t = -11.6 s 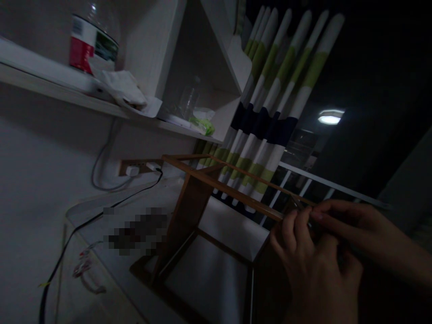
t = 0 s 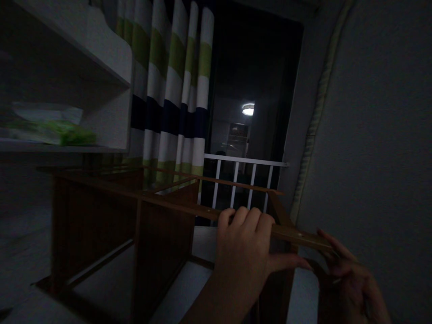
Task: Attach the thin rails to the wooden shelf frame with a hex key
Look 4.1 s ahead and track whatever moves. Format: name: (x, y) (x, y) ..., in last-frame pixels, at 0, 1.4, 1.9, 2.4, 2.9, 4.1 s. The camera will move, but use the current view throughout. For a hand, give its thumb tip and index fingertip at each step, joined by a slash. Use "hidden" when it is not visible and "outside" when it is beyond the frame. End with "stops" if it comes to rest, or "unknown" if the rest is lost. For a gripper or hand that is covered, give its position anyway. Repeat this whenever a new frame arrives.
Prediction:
left hand: (322, 275)/(269, 231) (318, 261)/(268, 233) (319, 259)/(268, 232) (315, 251)/(268, 233) (315, 253)/(269, 235) (312, 248)/(269, 231)
right hand: (351, 277)/(330, 278) (306, 227)/(302, 219) (298, 228)/(301, 226) (310, 238)/(303, 231) (311, 243)/(303, 234) (313, 248)/(302, 236)

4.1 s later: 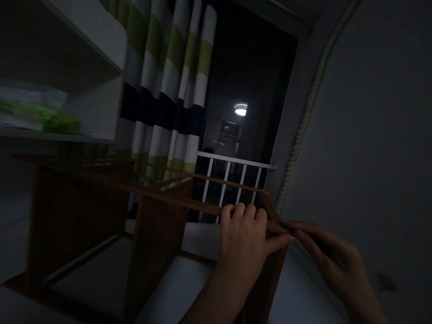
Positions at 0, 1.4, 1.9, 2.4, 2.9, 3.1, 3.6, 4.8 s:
right hand: (296, 237)/(288, 227) (297, 216)/(303, 227) (292, 218)/(284, 219) (293, 218)/(284, 220) (293, 219)/(282, 217) (293, 220)/(283, 218) (293, 219)/(283, 220) (291, 221)/(286, 221)

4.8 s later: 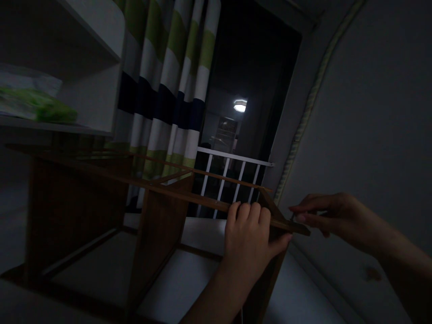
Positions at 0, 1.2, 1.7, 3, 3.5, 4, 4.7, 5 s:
small metal hex key: (294, 216) (288, 210) (296, 214) (288, 214) (279, 209) (311, 228) (291, 218) hidden
right hand: (294, 217)/(288, 217) (285, 201)/(284, 211) (301, 215)/(303, 223) (277, 208)/(278, 213) (282, 218)/(286, 220) (295, 224)/(293, 224) (282, 221)/(286, 222) (286, 221)/(302, 233)

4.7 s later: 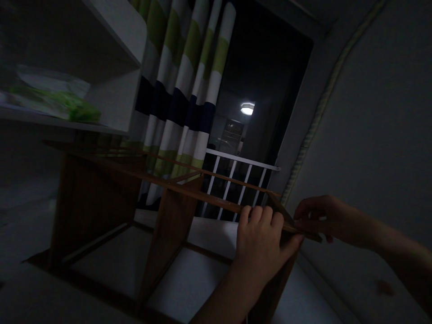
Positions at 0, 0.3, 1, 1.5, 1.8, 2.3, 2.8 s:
small metal hex key: (302, 222) hidden hidden hidden hidden (292, 208) (294, 213)
right hand: (294, 225)/(297, 227) (298, 226)/(313, 238) (295, 227)/(307, 237) (295, 227)/(311, 239) (297, 225)/(311, 236) (299, 226)/(302, 230) (301, 230)/(297, 219)

